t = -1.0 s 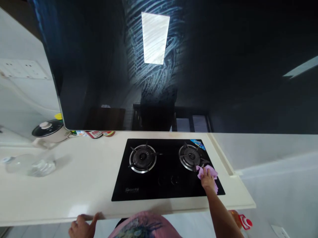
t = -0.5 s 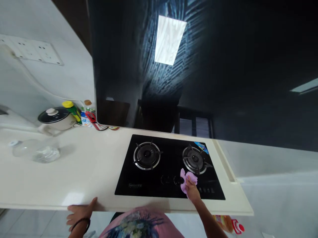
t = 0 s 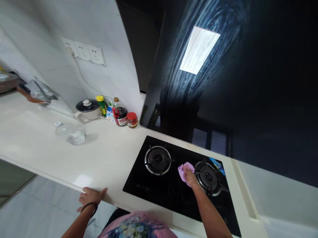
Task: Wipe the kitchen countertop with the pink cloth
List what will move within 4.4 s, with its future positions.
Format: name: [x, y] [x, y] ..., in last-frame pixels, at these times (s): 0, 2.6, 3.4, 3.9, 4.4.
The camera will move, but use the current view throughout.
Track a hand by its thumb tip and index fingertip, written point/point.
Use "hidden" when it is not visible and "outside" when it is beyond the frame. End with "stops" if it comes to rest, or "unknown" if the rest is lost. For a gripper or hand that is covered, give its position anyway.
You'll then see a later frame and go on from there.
pink cloth: [185, 171] hidden hidden [130, 137] [118, 170]
left hand: [105, 185]/[86, 189] [97, 170]/[91, 165] [101, 172]/[94, 166] stops

